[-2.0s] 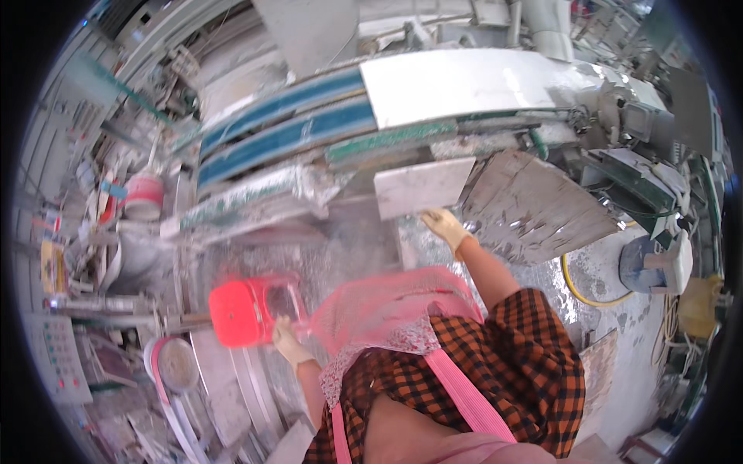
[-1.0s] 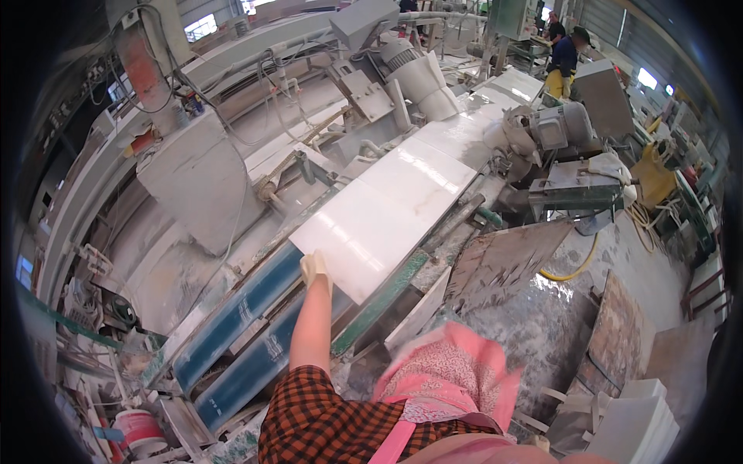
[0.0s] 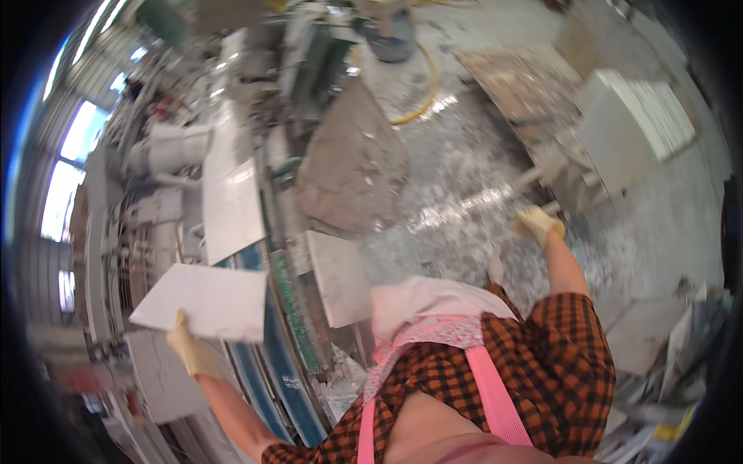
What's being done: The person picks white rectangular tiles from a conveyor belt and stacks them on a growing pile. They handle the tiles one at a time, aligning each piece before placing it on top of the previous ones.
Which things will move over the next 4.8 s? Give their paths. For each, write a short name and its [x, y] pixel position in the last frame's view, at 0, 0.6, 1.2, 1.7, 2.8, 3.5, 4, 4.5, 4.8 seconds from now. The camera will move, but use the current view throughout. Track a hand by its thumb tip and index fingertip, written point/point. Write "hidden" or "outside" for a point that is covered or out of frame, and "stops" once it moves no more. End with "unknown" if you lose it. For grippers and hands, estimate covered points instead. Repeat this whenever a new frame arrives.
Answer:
white rectangular marble tile: [209, 302] [477, 135] [523, 110] [539, 69] [584, 98] [588, 107] [588, 107] [590, 104] [594, 109]
left hand: [183, 307]/[182, 305] [454, 148]/[438, 145] [455, 128]/[453, 135] [511, 73]/[507, 77] [580, 100]/[580, 102] [588, 107]/[587, 112] [588, 106]/[588, 112] [591, 100]/[591, 107] [591, 110]/[591, 108]
right hand: [518, 222]/[519, 219] [512, 126]/[487, 143] [519, 116]/[511, 116] [553, 71]/[542, 74] [643, 89]/[647, 87] stops

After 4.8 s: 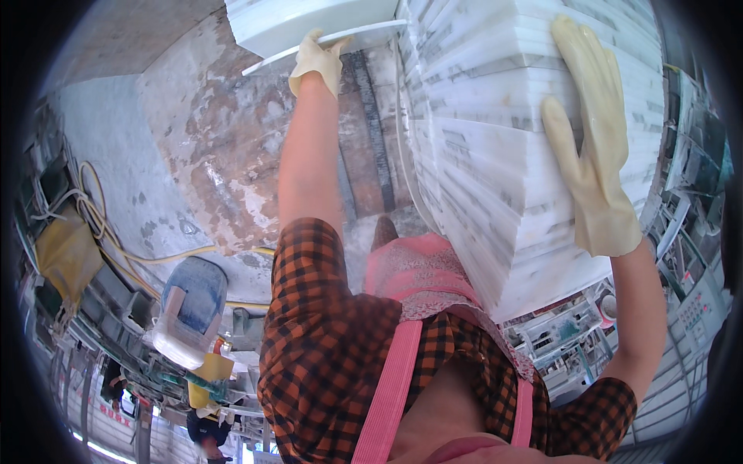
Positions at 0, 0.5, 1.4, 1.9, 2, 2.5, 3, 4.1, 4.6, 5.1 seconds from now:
left hand: [331, 51]/[319, 39] [330, 42]/[314, 35] [265, 77]/[253, 67] [281, 63]/[275, 57] [283, 64]/[276, 58] [289, 71]/[286, 61] [293, 75]/[282, 68] [410, 70]/[414, 71] [420, 127]/[413, 114] [326, 219]/[323, 212]
right hand: [553, 98]/[553, 31] [561, 100]/[560, 34] [577, 116]/[581, 53] [579, 117]/[581, 51] [586, 118]/[589, 57] [598, 142]/[602, 83] [610, 145]/[617, 91] [572, 121]/[572, 66] [558, 96]/[553, 25] [552, 89]/[565, 39]

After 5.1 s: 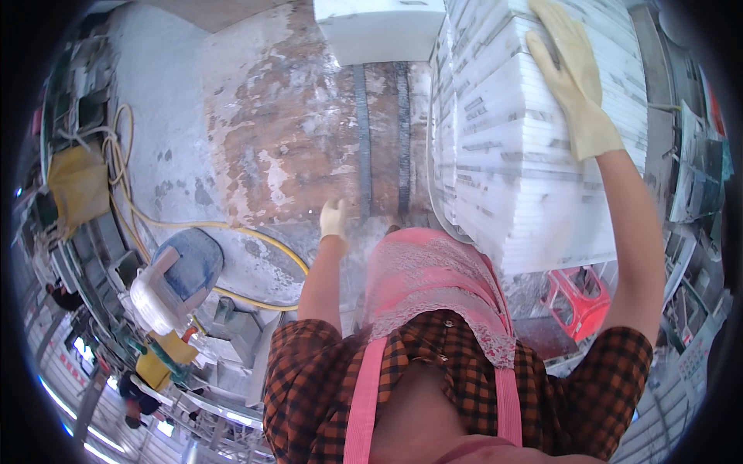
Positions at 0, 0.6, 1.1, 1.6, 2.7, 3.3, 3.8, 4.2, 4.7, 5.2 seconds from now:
left hand: [342, 199]/[340, 196] [322, 272]/[325, 269] [326, 253]/[325, 245] [333, 246]/[331, 239] [321, 254]/[321, 244] [391, 330]/[393, 326] [358, 317]/[357, 309] [355, 310]/[355, 304] [347, 307]/[346, 300] [348, 310]/[348, 302]
right hand: [539, 44]/[543, 13] [528, 30]/[532, 0] [524, 27]/outside [523, 28]/outside [528, 28]/[533, 1] [584, 169]/[590, 132] [569, 197]/[575, 169] [569, 195]/[577, 168] unknown

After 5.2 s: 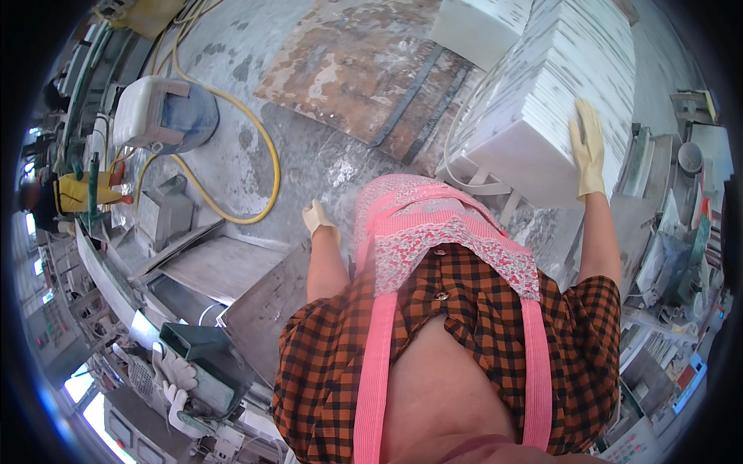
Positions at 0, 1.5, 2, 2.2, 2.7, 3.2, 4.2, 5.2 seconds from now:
left hand: [315, 200]/[316, 199] [323, 193]/[325, 192] [324, 180]/[326, 181] [325, 176]/[325, 177] [322, 183]/[324, 183] stops

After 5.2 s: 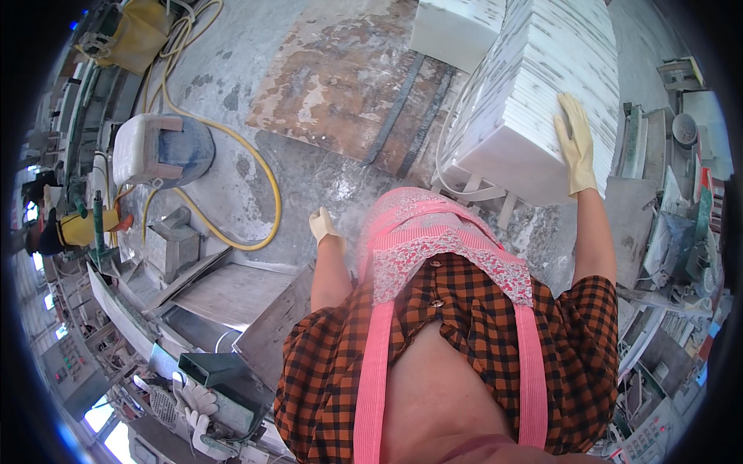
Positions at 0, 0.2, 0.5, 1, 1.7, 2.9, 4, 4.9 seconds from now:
left hand: [321, 207]/[323, 206] [321, 207]/[323, 206] [321, 207]/[323, 206] [322, 205]/[323, 205] [323, 207]/[325, 205] [323, 207]/[324, 206] [325, 209]/[324, 210] [319, 225]/[323, 222]

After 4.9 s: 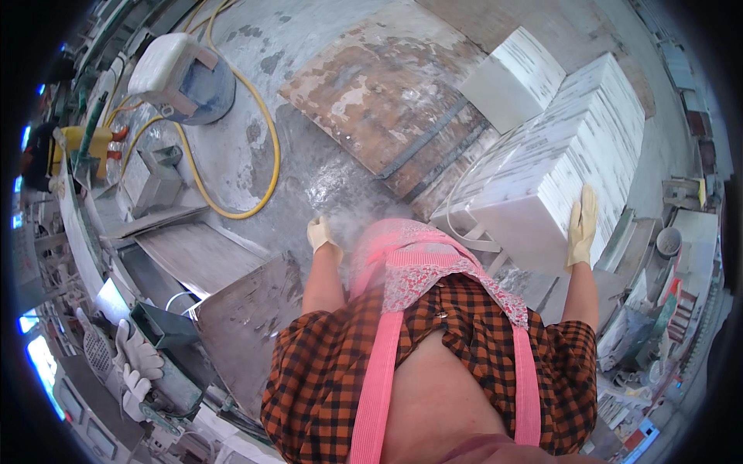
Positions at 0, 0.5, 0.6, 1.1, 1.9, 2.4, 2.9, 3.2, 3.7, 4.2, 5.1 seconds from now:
white rectangular marble tile: hidden hidden hidden hidden hidden outside outside outside outside outside [330, 440]
left hand: [323, 216]/[326, 215] [310, 226]/[310, 227] [310, 222]/[310, 222] [308, 215]/[309, 215] [306, 226]/[307, 224] [332, 348]/[330, 345] [334, 434]/[330, 432] outside outside outside [320, 457]/[314, 447]
right hand: [579, 205]/[586, 189] [583, 205]/[592, 193] [584, 207]/[593, 195] [585, 211]/[596, 197] [580, 200]/[591, 189] [565, 188]/[574, 172] [430, 287]/[426, 273] [379, 366]/[373, 350] [339, 455]/[331, 447] outside [358, 460]/[344, 452]

